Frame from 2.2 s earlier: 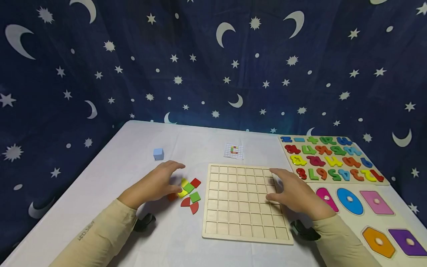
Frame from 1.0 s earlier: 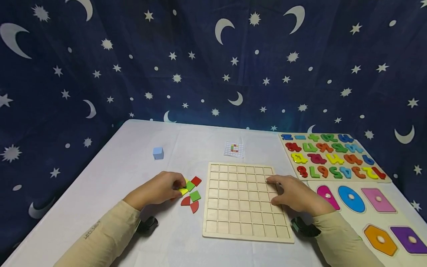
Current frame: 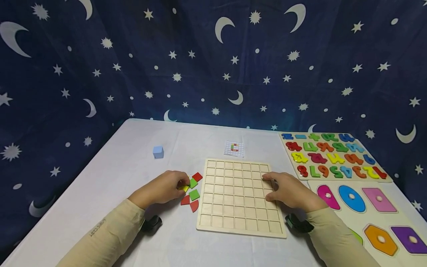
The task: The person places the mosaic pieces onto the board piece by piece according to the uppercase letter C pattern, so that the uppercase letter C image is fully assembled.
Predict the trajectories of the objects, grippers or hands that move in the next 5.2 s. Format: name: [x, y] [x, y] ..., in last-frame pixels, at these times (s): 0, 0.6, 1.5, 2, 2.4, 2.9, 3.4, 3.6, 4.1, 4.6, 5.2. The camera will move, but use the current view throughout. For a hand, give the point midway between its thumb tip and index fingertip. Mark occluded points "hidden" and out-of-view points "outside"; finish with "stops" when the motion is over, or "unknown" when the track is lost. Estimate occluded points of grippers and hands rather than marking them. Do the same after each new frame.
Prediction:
yellow quarter-circle tile: [185, 188] [196, 178] [214, 172] [220, 171] [225, 171] stops
left hand: [186, 191] [198, 181] [216, 175] [223, 172] [227, 172] [229, 174] [230, 174] [230, 175] [225, 174] [206, 173] [198, 176]

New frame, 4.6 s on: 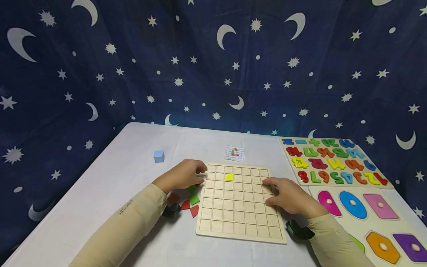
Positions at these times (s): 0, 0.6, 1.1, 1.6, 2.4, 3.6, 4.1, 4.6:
red square tile: hidden [198, 181] [196, 181] [196, 179] [198, 176] [228, 174] [232, 176] [236, 177]
left hand: [207, 177] [199, 180] [195, 180] [196, 180] [198, 177] [228, 173] [232, 175] [236, 175]

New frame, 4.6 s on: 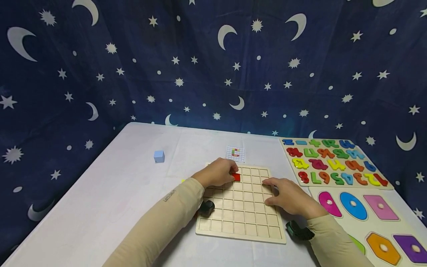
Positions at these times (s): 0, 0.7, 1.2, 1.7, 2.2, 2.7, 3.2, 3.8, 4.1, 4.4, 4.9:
left hand: [237, 176] [238, 177] [239, 177] [238, 175] [226, 172] [204, 174] [190, 181] [188, 183] [189, 183] [189, 182] [187, 180]

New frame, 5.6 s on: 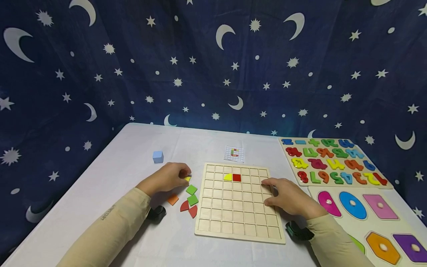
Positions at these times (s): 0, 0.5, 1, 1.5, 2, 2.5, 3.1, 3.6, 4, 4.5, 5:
yellow quarter-circle tile: [187, 179] [187, 179] [184, 179] [185, 177] [199, 175] [216, 175] [234, 176] [240, 177] [244, 178] stops
left hand: [189, 182] [188, 181] [184, 181] [185, 177] [198, 174] [217, 174] [234, 175] [240, 176] [243, 177] stops

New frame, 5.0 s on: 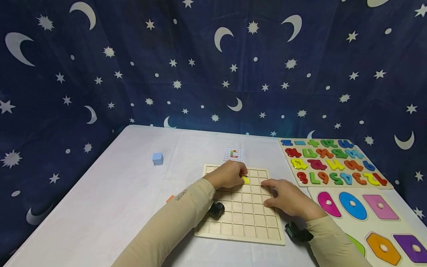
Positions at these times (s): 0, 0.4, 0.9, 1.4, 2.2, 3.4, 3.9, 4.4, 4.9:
green square tile: [191, 191] [191, 191] [191, 191] [191, 191] [191, 191] [194, 186] [205, 182] [218, 183] [225, 186]
left hand: [245, 180] [244, 178] [232, 173] [214, 174] [194, 185] [192, 186] [204, 183] [217, 183] [224, 186]

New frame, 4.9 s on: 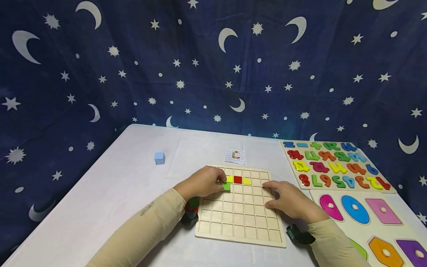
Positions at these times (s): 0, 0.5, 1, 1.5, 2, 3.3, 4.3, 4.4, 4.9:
left hand: [225, 187] [227, 187] [227, 187] [229, 187] [229, 187] [207, 180] [194, 197] stops

